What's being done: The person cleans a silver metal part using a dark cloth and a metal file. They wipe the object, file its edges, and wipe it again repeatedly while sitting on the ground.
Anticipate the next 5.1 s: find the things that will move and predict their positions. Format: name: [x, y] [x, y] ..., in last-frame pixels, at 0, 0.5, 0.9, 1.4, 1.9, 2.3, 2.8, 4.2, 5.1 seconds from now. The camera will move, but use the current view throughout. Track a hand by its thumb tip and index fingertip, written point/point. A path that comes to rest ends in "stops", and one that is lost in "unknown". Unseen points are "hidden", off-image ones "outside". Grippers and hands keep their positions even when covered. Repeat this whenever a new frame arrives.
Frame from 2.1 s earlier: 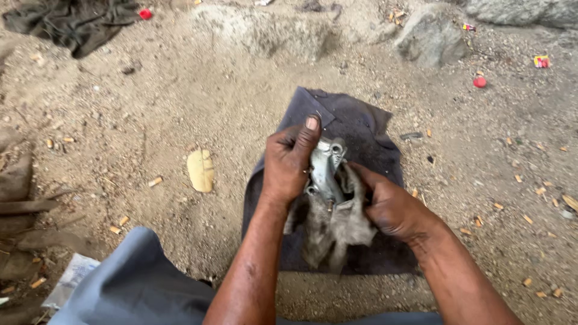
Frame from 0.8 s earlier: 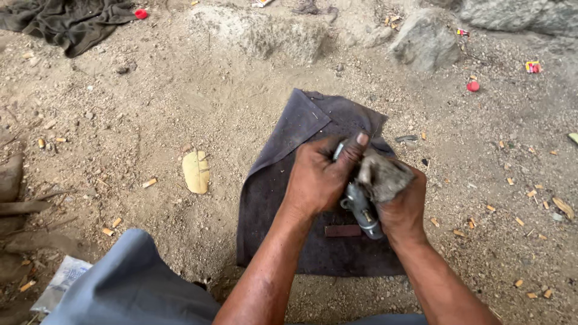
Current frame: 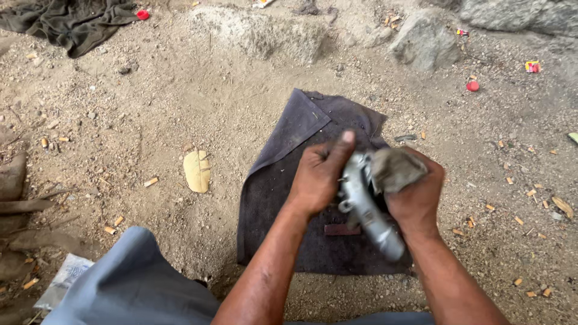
silver metal pipe housing: [366, 203] [368, 220] [350, 215] [330, 220] [329, 215] [350, 183] [383, 180] [386, 174] [343, 144]
dirty gray-brown rag: [396, 170] [397, 165] [378, 172] [371, 185] [382, 170] [380, 153] [419, 145] [402, 138] [392, 170]
left hand: [349, 136]/[353, 170] [351, 143]/[363, 180] [320, 137]/[344, 163] [348, 156]/[349, 186] [335, 149]/[336, 182] [358, 155]/[354, 151] [397, 170]/[391, 155] [407, 193]/[389, 150] [350, 141]/[348, 130]
right hand: [371, 164]/[376, 160] [374, 165]/[374, 154] [378, 193]/[370, 186] [357, 193]/[364, 192] [360, 181]/[357, 174] [370, 161]/[378, 146] [412, 148]/[407, 143] [407, 141]/[398, 136] [412, 144]/[394, 141]

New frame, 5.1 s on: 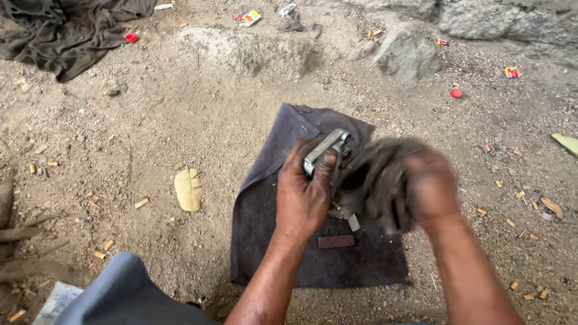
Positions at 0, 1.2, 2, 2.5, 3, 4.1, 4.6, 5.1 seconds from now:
silver metal pipe housing: [329, 158] [308, 172] [267, 159] [311, 173] [361, 182] [339, 220] [339, 223] [343, 216]
dirty gray-brown rag: [379, 181] [340, 179] [331, 169] [334, 180] [354, 162] [337, 157] [332, 158] [330, 152]
flat metal saw blade (file): [353, 222] [353, 222] [470, 187] [393, 157] [432, 159] [391, 174] [374, 184] [383, 178]
left hand: [334, 156]/[333, 144] [271, 151]/[298, 153] [236, 132]/[250, 124] [303, 146]/[302, 157] [366, 184]/[359, 182] [338, 177]/[334, 136] [336, 176]/[329, 138] [327, 173]/[326, 131]
right hand: [396, 155]/[379, 153] [367, 169]/[371, 175] [479, 205]/[484, 202] [374, 162]/[369, 165] [407, 152]/[398, 150] [362, 165]/[361, 158] [353, 167]/[354, 161] [354, 166]/[351, 158]

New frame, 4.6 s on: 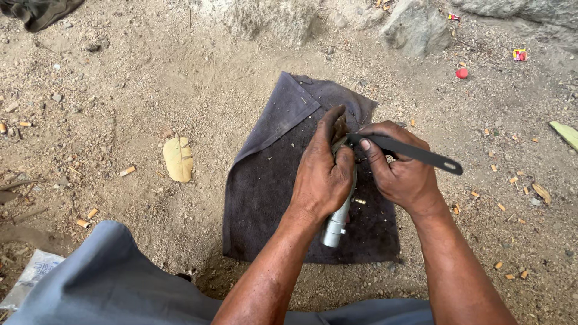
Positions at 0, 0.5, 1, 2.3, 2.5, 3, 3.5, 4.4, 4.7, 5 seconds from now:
silver metal pipe housing: [342, 199] [347, 191] [357, 167] [336, 185] [335, 186] [336, 189] [341, 189] [343, 193] stops
dirty gray-brown rag: [340, 129] [338, 123] [316, 151] [339, 140] stops
flat metal saw blade (file): [405, 151] [408, 145] [417, 143] [375, 175] [373, 176] [374, 180] [381, 169] [387, 167] stops
left hand: [342, 149]/[338, 107] [334, 145]/[336, 99] [350, 150]/[344, 119] [290, 141]/[338, 138] [291, 141]/[339, 139] [291, 138]/[342, 137] [295, 139]/[343, 143] [302, 140]/[343, 151] stops
right hand: [362, 140]/[363, 134] [362, 139]/[359, 131] [383, 132]/[379, 124] [337, 162]/[336, 152] [335, 161]/[334, 150] [338, 163]/[334, 151] [343, 158]/[340, 148] [350, 157]/[345, 148] stops

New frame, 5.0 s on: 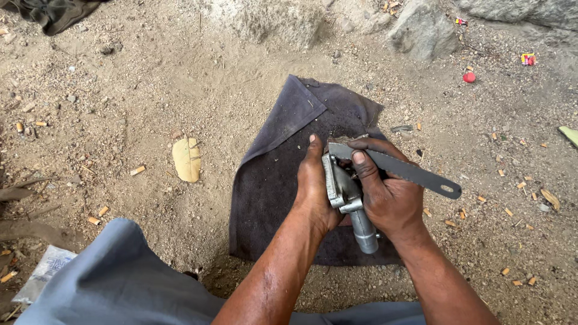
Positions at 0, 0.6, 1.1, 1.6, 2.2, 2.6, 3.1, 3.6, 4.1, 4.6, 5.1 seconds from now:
silver metal pipe housing: [348, 196] [348, 196] [346, 197] [343, 200] [343, 202] [343, 203] [340, 194] [335, 194] [308, 168] [300, 167] [300, 169]
dirty gray-brown rag: [347, 141] [346, 141] [346, 141] [347, 145] [353, 146] [368, 183] [350, 147] [346, 149] [318, 143] [319, 146] [317, 147]
flat metal saw blade (file): [395, 168] [396, 169] [395, 173] [396, 180] [400, 177] [416, 156] [412, 168] [400, 173] [384, 182] [376, 200] [366, 209]
left hand: [311, 139]/[353, 152] [311, 140]/[351, 150] [310, 135]/[354, 146] [311, 138]/[347, 153] [314, 136]/[351, 154] [318, 129]/[353, 152] [298, 125]/[345, 145] [287, 138]/[330, 150] [250, 145]/[291, 131] [242, 155]/[280, 143] [247, 158]/[278, 142]
right hand: [357, 157]/[352, 147] [357, 157]/[353, 148] [356, 159]/[355, 145] [351, 165]/[345, 156] [356, 166]/[351, 153] [377, 154]/[369, 146] [362, 166]/[354, 165] [350, 177]/[347, 170] [338, 170]/[341, 164] [330, 178]/[340, 169] [328, 179]/[341, 176]

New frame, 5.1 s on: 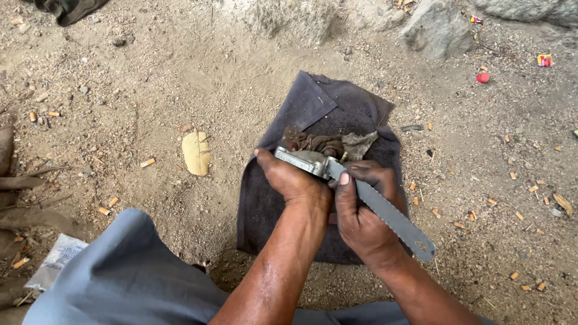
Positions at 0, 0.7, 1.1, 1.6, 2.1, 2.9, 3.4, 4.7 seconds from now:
silver metal pipe housing: [312, 165] [312, 164] [329, 171] [335, 179] [336, 178] [336, 184] [336, 186] [358, 189]
dirty gray-brown rag: [330, 144] [329, 143] [329, 146] [348, 144] [350, 145] [354, 146] [355, 147] [360, 143]
flat metal saw blade (file): [380, 208] [382, 206] [416, 165] [410, 156] [416, 158] [406, 174] [380, 179] [420, 158]
left hand: [258, 153]/[290, 138] [259, 157]/[292, 139] [262, 149]/[299, 135] [293, 122]/[311, 129] [292, 120]/[300, 131] [300, 116]/[321, 135] [300, 118]/[318, 136] [319, 136]/[352, 155]
right hand: [343, 177]/[355, 174] [340, 176]/[354, 176] [370, 154]/[373, 150] [362, 160]/[359, 159] [363, 160]/[366, 158] [351, 176]/[355, 172] [344, 183]/[349, 178] [366, 162]/[365, 156]

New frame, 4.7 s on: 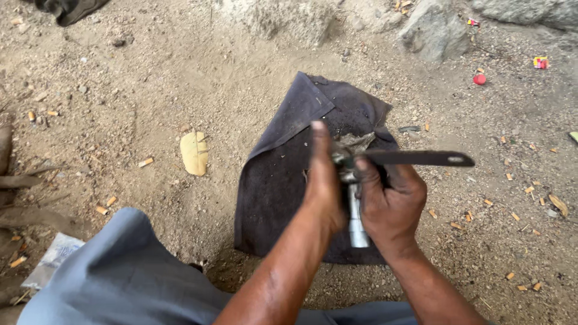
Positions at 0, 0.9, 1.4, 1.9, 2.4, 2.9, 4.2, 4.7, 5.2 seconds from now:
silver metal pipe housing: [352, 190] [341, 187] [340, 187] [341, 188] [341, 184] [338, 177] [322, 146] [300, 144] [372, 205]
dirty gray-brown rag: [354, 144] [355, 146] [354, 147] [355, 147] [355, 145] [364, 153] [355, 175] [353, 181] [391, 146]
flat metal saw blade (file): [411, 158] [408, 203] [409, 200] [409, 197] [402, 193] [388, 155] [377, 161] [374, 181] [462, 127]
left hand: [314, 137]/[346, 156] [296, 112]/[342, 140] [298, 113]/[347, 139] [300, 114]/[350, 140] [300, 112]/[344, 137] [325, 121]/[356, 129] [314, 117]/[306, 96] [266, 102]/[296, 99] [381, 152]/[396, 172]
right hand: [359, 162]/[357, 156] [357, 179]/[363, 166] [356, 177]/[363, 168] [357, 176]/[361, 167] [356, 177]/[358, 167] [371, 173]/[365, 146] [379, 176]/[388, 151] [366, 176]/[359, 166] [458, 121]/[428, 96]

